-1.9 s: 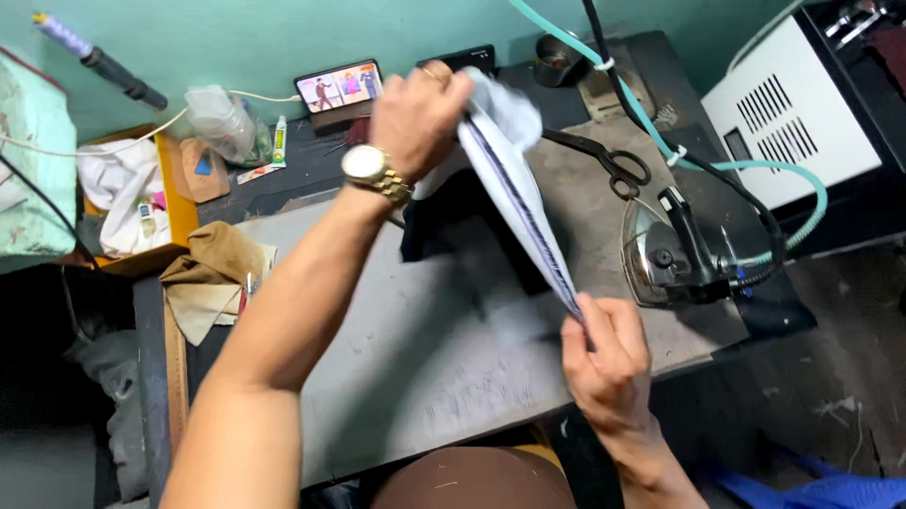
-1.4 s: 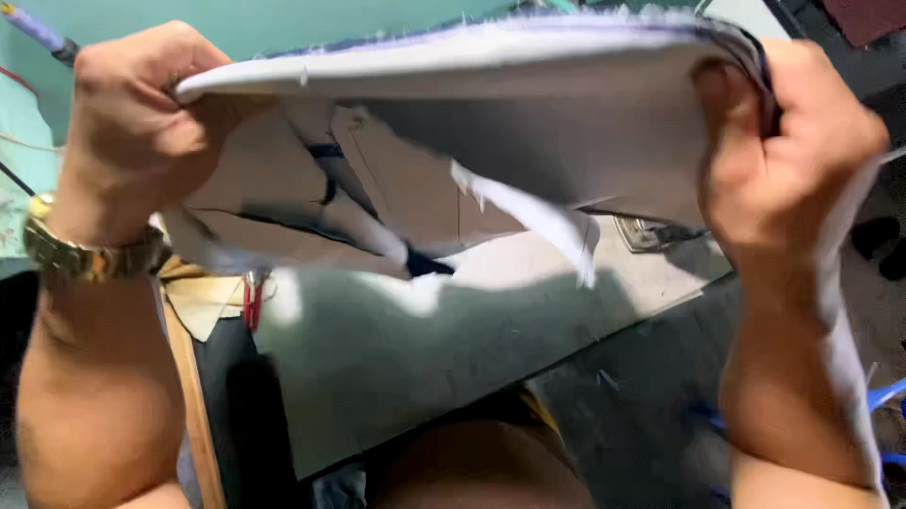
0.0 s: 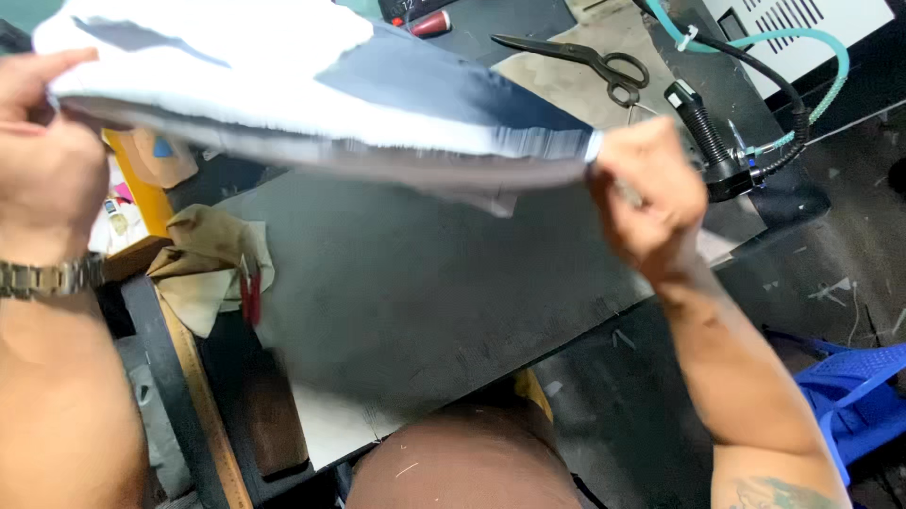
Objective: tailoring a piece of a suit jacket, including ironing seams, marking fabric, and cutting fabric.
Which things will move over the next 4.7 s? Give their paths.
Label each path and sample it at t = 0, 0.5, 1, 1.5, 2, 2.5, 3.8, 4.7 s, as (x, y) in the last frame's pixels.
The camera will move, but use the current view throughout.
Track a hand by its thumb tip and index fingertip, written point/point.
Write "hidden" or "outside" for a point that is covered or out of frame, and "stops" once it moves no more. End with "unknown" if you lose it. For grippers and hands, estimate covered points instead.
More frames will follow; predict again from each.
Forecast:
navy jacket panel with white interfacing: (319, 99) (384, 235) (381, 235) (374, 235) stops
large black tailor's shears: (583, 58) (583, 58) (583, 58) (570, 59) (477, 123) (469, 283) (519, 254) (511, 331)
left hand: (89, 82)/(89, 49) (330, 265)/(343, 248) (368, 293)/(374, 286) (416, 296)/(416, 285) (386, 310)/(388, 299) (378, 294)/(382, 285) outside (433, 341)/(435, 335)
right hand: (597, 163)/(605, 200) (507, 291)/(508, 284) (504, 284)/(505, 278) (523, 66)/(533, 43) (464, 115)/(467, 135) (437, 275)/(462, 286) (498, 264)/(523, 257) (484, 331)/(508, 333)

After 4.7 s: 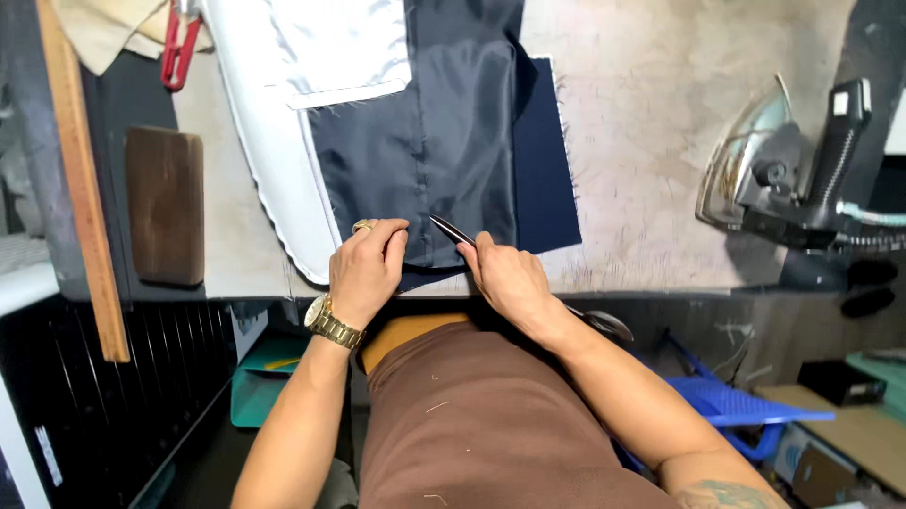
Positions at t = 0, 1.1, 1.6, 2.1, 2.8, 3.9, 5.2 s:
navy jacket panel with white interfacing: (403, 120) (396, 136) (402, 107) (402, 107) (424, 73) (383, 114) (375, 129)
large black tailor's shears: (488, 262) (474, 326) (529, 317) (635, 103) outside stops
left hand: (401, 232)/(406, 227) (414, 263)/(422, 258) (470, 291)/(478, 271) (515, 244)/(483, 206) (405, 171)/(400, 148) (398, 218)/(387, 191) (372, 265)/(373, 255)
right hand: (462, 249)/(485, 262) (459, 314)/(476, 336) (511, 297)/(522, 314) (594, 89)/(615, 58) (545, 120)/(536, 105) (504, 202)/(504, 178) (443, 263)/(438, 255)

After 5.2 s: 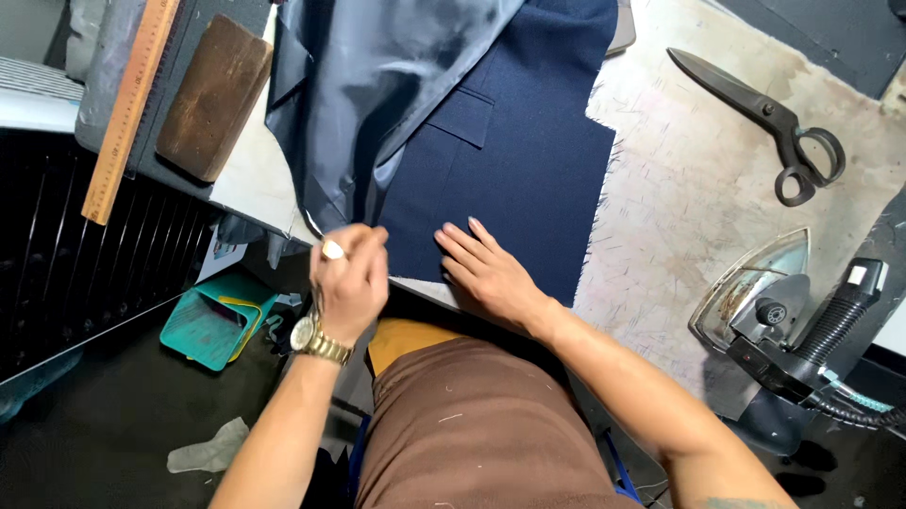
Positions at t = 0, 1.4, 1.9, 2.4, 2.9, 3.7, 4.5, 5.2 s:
navy jacket panel with white interfacing: (439, 120) (454, 129) (454, 132) (476, 116) outside (528, 110) stops
left hand: (378, 241)/(384, 232) (334, 183)/(330, 180) (318, 162)/(314, 163) (349, 32)/(391, 60) outside (441, 211)/(466, 184) (443, 179)/(458, 158) (478, 213)/(503, 181)
right hand: (442, 270)/(442, 260) (414, 274)/(426, 257) (421, 259)/(432, 252) (397, 294)/(403, 258) (404, 306)/(415, 276) (495, 165)/(551, 144) (547, 245)/(549, 229) (506, 248)/(530, 225)

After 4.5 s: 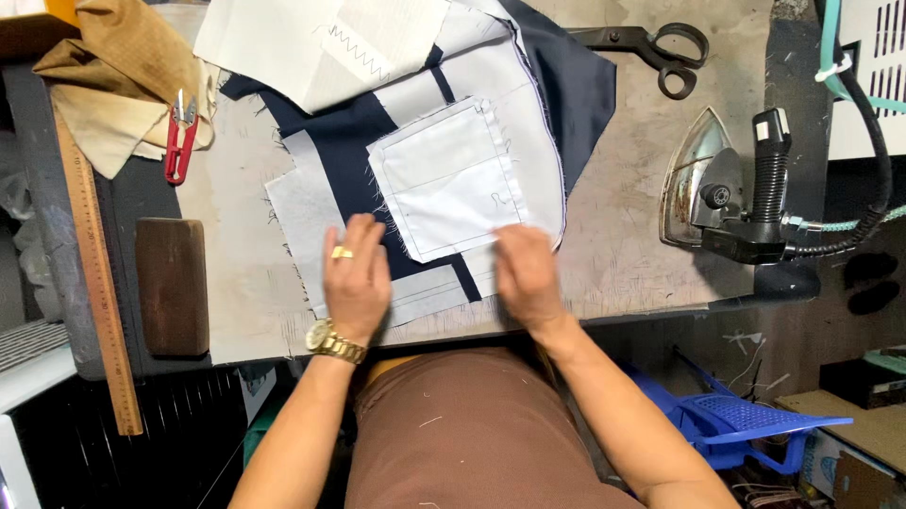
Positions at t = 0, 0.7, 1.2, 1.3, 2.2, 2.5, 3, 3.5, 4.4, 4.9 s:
steam iron with black handle: (729, 191) (729, 191) (729, 191) (729, 191) (709, 251) (507, 273) (463, 265) (481, 281) (502, 416) (505, 407)
dark brown pressing block: (173, 287) (173, 287) (173, 287) (173, 280) (368, 347) (285, 221) (264, 214) (269, 213) (464, 263) (455, 256)
left hand: (380, 246)/(382, 224) (426, 255)/(430, 218) (266, 251)/(222, 222) (240, 273)/(175, 253) (370, 379)/(384, 348) (296, 248)/(280, 212) (283, 245)/(261, 208) (282, 239)/(261, 207) (447, 288)/(483, 285) (361, 334)/(378, 316)
right hand: (493, 251)/(487, 238) (466, 269)/(475, 239) (532, 232)/(544, 215) (652, 218)/(669, 207) (740, 213)/(740, 232) (511, 260)/(527, 259) (438, 270)/(473, 263) (464, 279)/(497, 280) (476, 439)/(502, 442) (485, 443)/(507, 421)

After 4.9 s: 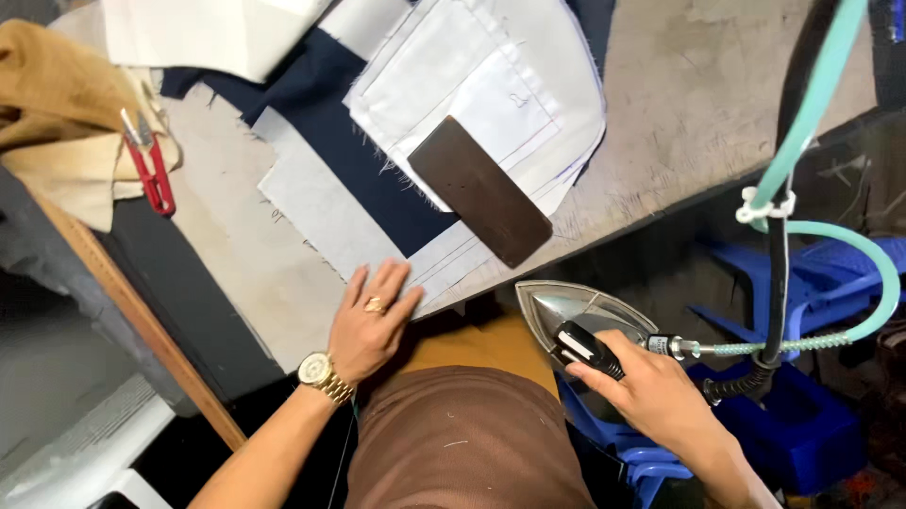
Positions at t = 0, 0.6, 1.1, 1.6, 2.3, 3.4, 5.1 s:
steam iron with black handle: (587, 332) (421, 254) (393, 347) (397, 263) (367, 378) (337, 277) (375, 318)
left hand: (410, 305)/(419, 282) (326, 304)/(319, 281) (263, 272)/(255, 250) (234, 277)/(229, 253) (214, 281)/(210, 259) (129, 107)/(123, 83) (143, 120)/outside
right hand: (577, 378)/(595, 348) (388, 271)/(432, 268) (355, 410)/(399, 380) (370, 269)/(420, 276) (349, 401)/(383, 373) (300, 304)/(355, 294) (315, 368)/(366, 347)

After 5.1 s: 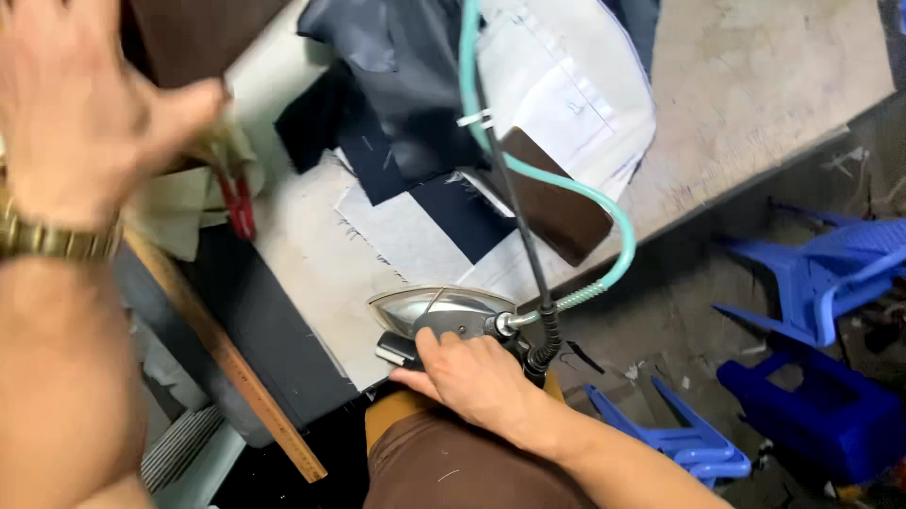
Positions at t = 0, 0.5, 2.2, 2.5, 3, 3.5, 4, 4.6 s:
steam iron with black handle: (446, 325) (546, 375) outside outside stops
dark brown pressing block: (549, 198) (549, 198) (549, 198) (549, 198) (549, 198) (549, 198) (549, 198) (530, 188)
dark brown pressing block: (198, 40) (486, 299) (338, 283) (319, 290) stops
left hand: (250, 148)/(178, 38) (446, 299)/(466, 256) (383, 288)/(335, 293) (353, 287)/(314, 275) unknown
right hand: (394, 378)/(440, 355) (524, 432)/(560, 401) outside outside outside outside (636, 76)/(632, 55) (526, 221)/(540, 174)

